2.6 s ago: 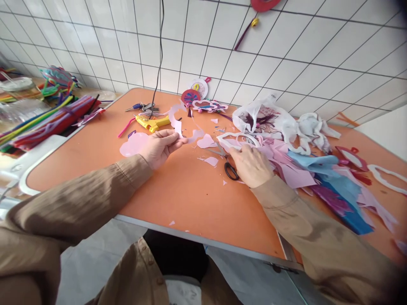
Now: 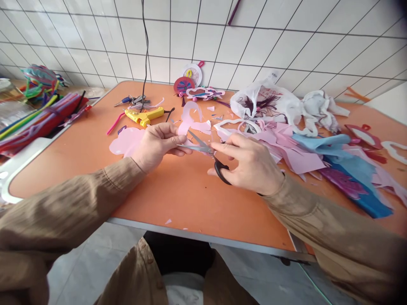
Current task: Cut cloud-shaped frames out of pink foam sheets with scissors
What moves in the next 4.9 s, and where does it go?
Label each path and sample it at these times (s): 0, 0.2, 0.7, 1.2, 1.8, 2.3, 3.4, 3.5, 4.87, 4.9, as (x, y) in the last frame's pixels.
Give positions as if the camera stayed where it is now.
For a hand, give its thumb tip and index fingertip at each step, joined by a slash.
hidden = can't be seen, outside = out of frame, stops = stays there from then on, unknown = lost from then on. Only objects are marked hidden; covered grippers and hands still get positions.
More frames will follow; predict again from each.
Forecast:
pink foam cloud-shaped frame: (191, 120) (193, 120) (196, 121) (203, 122) (204, 122) (205, 122) (204, 121) stops
left hand: (195, 136)/(183, 139) (198, 143)/(184, 141) (201, 146)/(193, 135) (195, 150)/(191, 119) (194, 151)/(193, 119) (193, 151)/(194, 119) (200, 150)/(194, 120) (199, 148)/(192, 118) (192, 145)/(192, 116) (191, 145)/(192, 116)
right hand: (212, 162)/(206, 146) (211, 163)/(206, 145) (210, 165)/(212, 153) (213, 163)/(213, 154) stops

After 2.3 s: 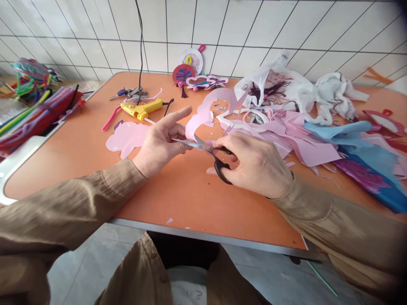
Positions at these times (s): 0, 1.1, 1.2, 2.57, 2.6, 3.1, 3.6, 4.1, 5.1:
pink foam cloud-shaped frame: (207, 113) (206, 111) (205, 109) (204, 109) (204, 109) (199, 112) (198, 112) stops
left hand: (194, 145)/(194, 110) (201, 144)/(194, 111) (200, 141)/(192, 109) (192, 139)/(191, 106) (192, 139)/(191, 106) (195, 138)/(192, 109) (197, 134)/(191, 111) (197, 132)/(190, 120) (199, 134)/(185, 135)

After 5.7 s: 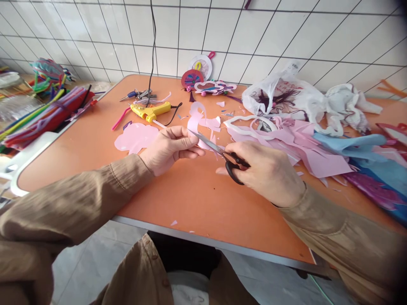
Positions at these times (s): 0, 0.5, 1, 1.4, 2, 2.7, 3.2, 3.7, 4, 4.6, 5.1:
pink foam cloud-shaped frame: (198, 122) (199, 122) (197, 121) (193, 124) (199, 119) (197, 115) (193, 118) (192, 118) stops
left hand: (207, 138)/(195, 142) (205, 140)/(191, 139) (206, 141)/(192, 140) (205, 142)/(196, 143) (207, 146)/(198, 146) (208, 149)/(199, 147) (211, 150)/(200, 148) (210, 149)/(200, 148) (210, 148)/(201, 147) (207, 145)/(197, 146) (205, 140)/(193, 141)

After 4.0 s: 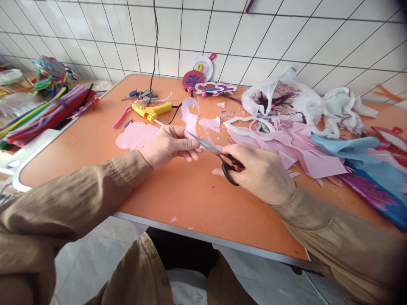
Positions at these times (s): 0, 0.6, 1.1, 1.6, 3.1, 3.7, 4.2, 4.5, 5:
pink foam cloud-shaped frame: (191, 119) (191, 119) (191, 120) (185, 122) (184, 122) (184, 124) stops
left hand: (210, 147)/(200, 146) (207, 144)/(196, 145) (205, 139)/(193, 140) (205, 141)/(197, 142) (202, 137)/(195, 139) (206, 142)/(198, 144) (206, 141)/(197, 143) stops

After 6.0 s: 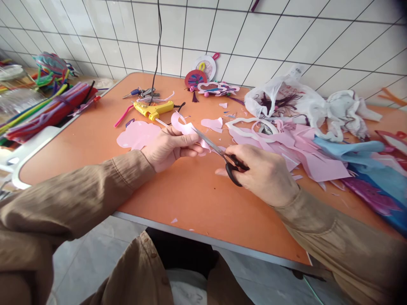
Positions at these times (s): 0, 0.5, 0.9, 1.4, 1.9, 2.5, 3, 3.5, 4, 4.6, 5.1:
black-handled scissors: (223, 153) (224, 154) (223, 154) (223, 153) (223, 154) (231, 149) (231, 138) (247, 122) (227, 138) (223, 136) (218, 142)
pink foam cloud-shaped frame: (185, 127) (185, 128) (185, 125) (186, 126) (186, 126) (186, 125) (186, 123) (201, 114) (183, 119) (193, 122) (200, 128)
left hand: (203, 136)/(199, 141) (205, 136)/(200, 142) (204, 135)/(198, 139) (205, 136)/(198, 140) (206, 136)/(198, 141) (201, 134)/(197, 135) (203, 134)/(198, 135) (202, 137)/(196, 136) (197, 126)/(190, 128) (207, 140)/(200, 134) (215, 154)/(204, 149)
right hand: (220, 161)/(223, 159) (219, 161)/(224, 159) (220, 159)/(225, 158) (219, 161)/(224, 158) (219, 160)/(224, 159) (215, 157)/(229, 152) (224, 136)/(220, 137) (218, 133)/(233, 124) (208, 147)/(217, 138) (201, 146)/(214, 124) (199, 150)/(204, 133)

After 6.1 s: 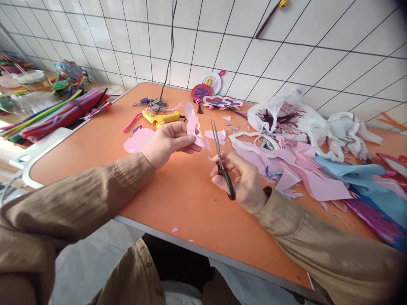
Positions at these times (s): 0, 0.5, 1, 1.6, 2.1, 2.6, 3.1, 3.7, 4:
black-handled scissors: (221, 163) (215, 166) (213, 168) (213, 161) stops
pink foam cloud-shaped frame: (193, 126) (196, 125) (210, 131) (205, 135) (206, 143) (207, 142) (207, 142) (207, 141) (198, 130)
left hand: (205, 139)/(195, 137) (209, 137)/(194, 140) (216, 149)/(200, 154) (213, 154)/(197, 154) (210, 153)/(199, 157) (213, 160)/(203, 161) (213, 161)/(203, 162) (211, 158)/(203, 160) (205, 147)/(193, 147)
right hand: (203, 178)/(212, 163) (199, 179)/(201, 166) (200, 178)/(210, 177) (200, 173)/(207, 169) (199, 175)/(209, 174) (197, 175)/(212, 174) (197, 175)/(209, 173) (199, 176)/(205, 169) (206, 174)/(207, 161)

